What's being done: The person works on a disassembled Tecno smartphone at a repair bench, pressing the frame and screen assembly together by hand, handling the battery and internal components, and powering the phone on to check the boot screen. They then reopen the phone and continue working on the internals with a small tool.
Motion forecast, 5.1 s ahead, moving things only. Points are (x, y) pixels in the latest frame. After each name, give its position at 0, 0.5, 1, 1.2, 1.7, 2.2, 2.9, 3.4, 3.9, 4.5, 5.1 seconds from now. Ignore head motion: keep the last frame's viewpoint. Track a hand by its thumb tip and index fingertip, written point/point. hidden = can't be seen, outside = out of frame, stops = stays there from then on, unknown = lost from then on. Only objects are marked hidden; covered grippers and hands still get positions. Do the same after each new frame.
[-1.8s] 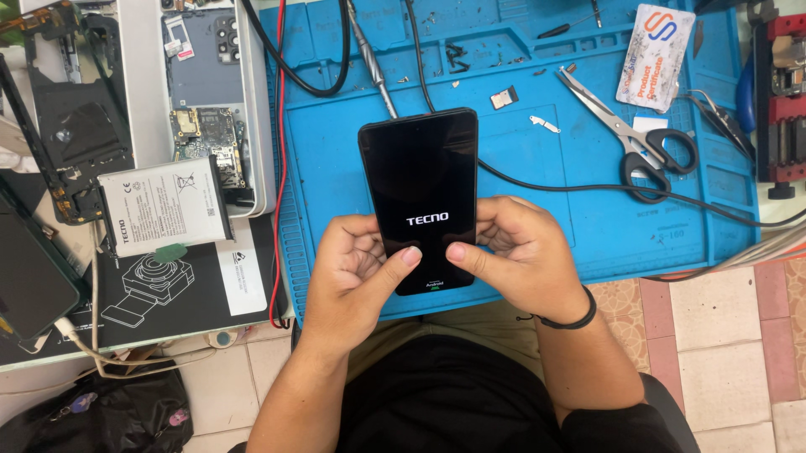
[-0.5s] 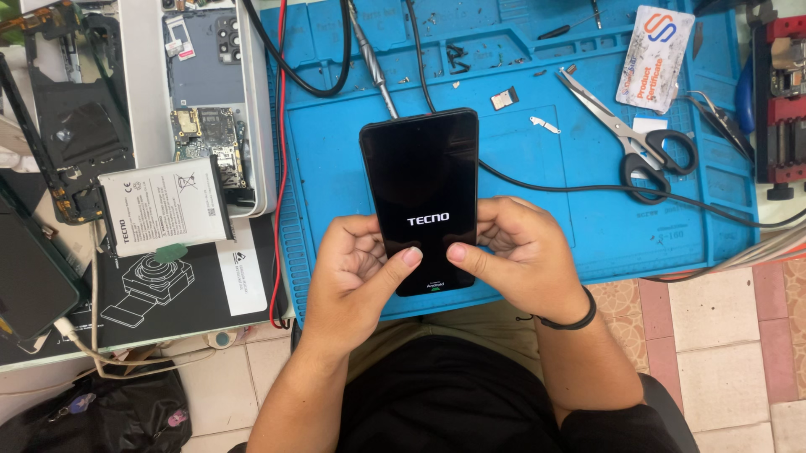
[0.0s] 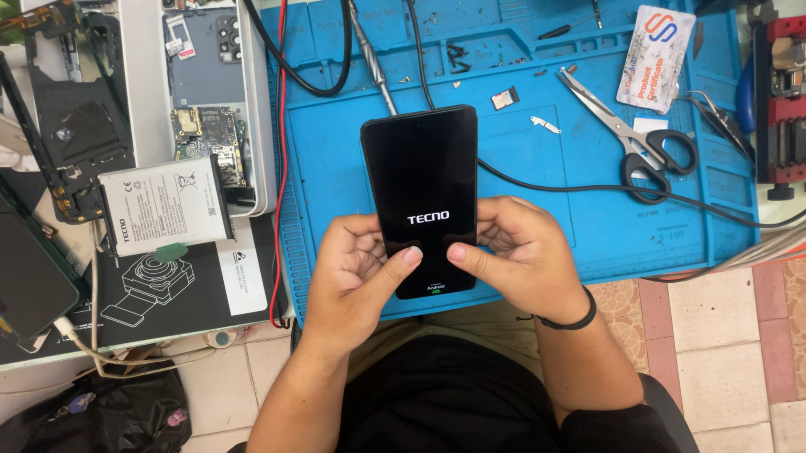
Tecno smartphone with open back: (424, 201) (423, 201) (428, 202) (430, 206) (366, 218) (411, 182) (443, 180) (441, 179) (501, 174) (475, 179) (461, 186)
left hand: (411, 255)/(395, 222) (411, 255)/(395, 222) (412, 257)/(393, 227) (412, 259)/(394, 228) (377, 263)/(391, 193) (398, 248)/(402, 184) (415, 245)/(409, 186) (416, 248)/(407, 189) (369, 235)/(404, 196) (354, 223)/(401, 195) (398, 246)/(416, 205)
right hand: (455, 252)/(453, 217) (456, 253)/(453, 216) (456, 252)/(455, 221) (457, 253)/(459, 227) (382, 295)/(397, 232) (447, 256)/(450, 210) (470, 233)/(476, 187) (459, 239)/(473, 176) (472, 273)/(488, 154) (465, 269)/(500, 167) (443, 282)/(472, 164)

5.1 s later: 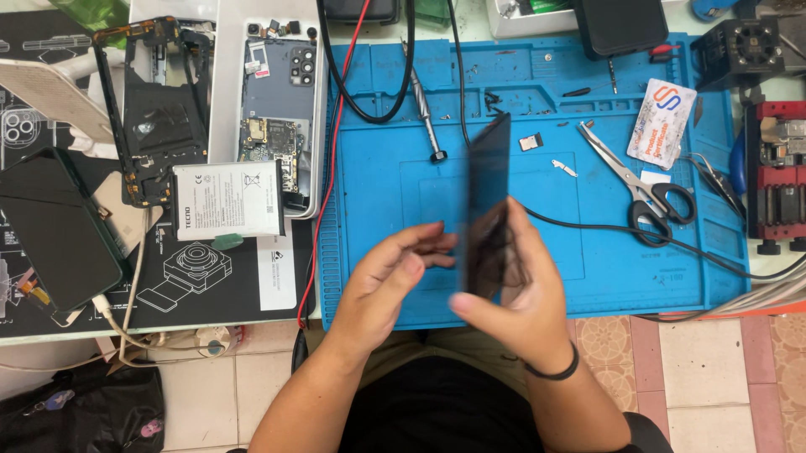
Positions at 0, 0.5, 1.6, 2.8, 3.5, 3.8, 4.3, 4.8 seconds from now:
Tecno smartphone with open back: (486, 211) (449, 213) (448, 216) (444, 235) (474, 264) (469, 262) (452, 259) (430, 265)
left hand: (422, 261)/(440, 226) (430, 251)/(441, 213) (430, 254)/(440, 213) (433, 281)/(402, 200) (433, 310)/(395, 210) (433, 306)/(394, 207) (438, 307)/(384, 206) (436, 305)/(382, 209)
right hand: (464, 296)/(496, 194) (482, 252)/(490, 204) (481, 258)/(486, 212) (497, 305)/(515, 279) (511, 312)/(495, 282) (503, 311)/(485, 289) (472, 298)/(446, 291) (459, 301)/(453, 291)

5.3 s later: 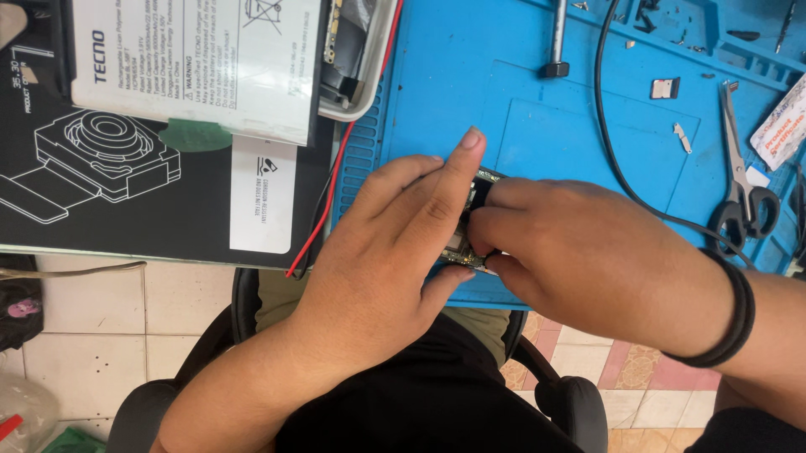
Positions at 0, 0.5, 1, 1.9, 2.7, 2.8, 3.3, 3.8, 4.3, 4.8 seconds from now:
Tecno smartphone with open back: (474, 220) (472, 221) (470, 220) (528, 230) (533, 231) (534, 233) (526, 241) (504, 238) (480, 229) (490, 225)
left hand: (476, 274)/(478, 139) (474, 274)/(479, 138) (475, 272)/(478, 137) (468, 277)/(479, 140) (478, 294)/(490, 170) (477, 295)/(490, 176) (462, 289)/(463, 274) (436, 282)/(438, 262) (424, 269)/(426, 243) (433, 262)/(432, 240)
right hand: (496, 267)/(489, 255) (490, 266)/(490, 253) (491, 264)/(492, 253) (502, 313)/(505, 275) (487, 314)/(496, 286) (484, 315)/(494, 286) (477, 316)/(488, 288) (465, 309)/(477, 279) (747, 222)/(771, 207) (767, 115)/(780, 93)

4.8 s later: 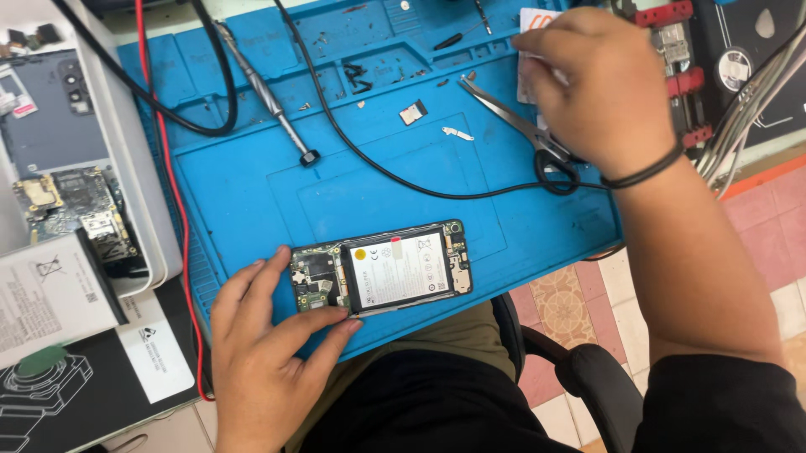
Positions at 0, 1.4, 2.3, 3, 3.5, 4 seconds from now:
left hand: (349, 326)/(335, 310) (355, 326)/(332, 307) (350, 322)/(326, 300) (348, 321)/(319, 298) (353, 320)/(322, 297) (375, 333)/(355, 316)
right hand: (536, 73)/(528, 56) (420, 452)/(410, 431) (502, 223)/(501, 196) (589, 24)/(588, 24) (592, 29)/(589, 22) unknown

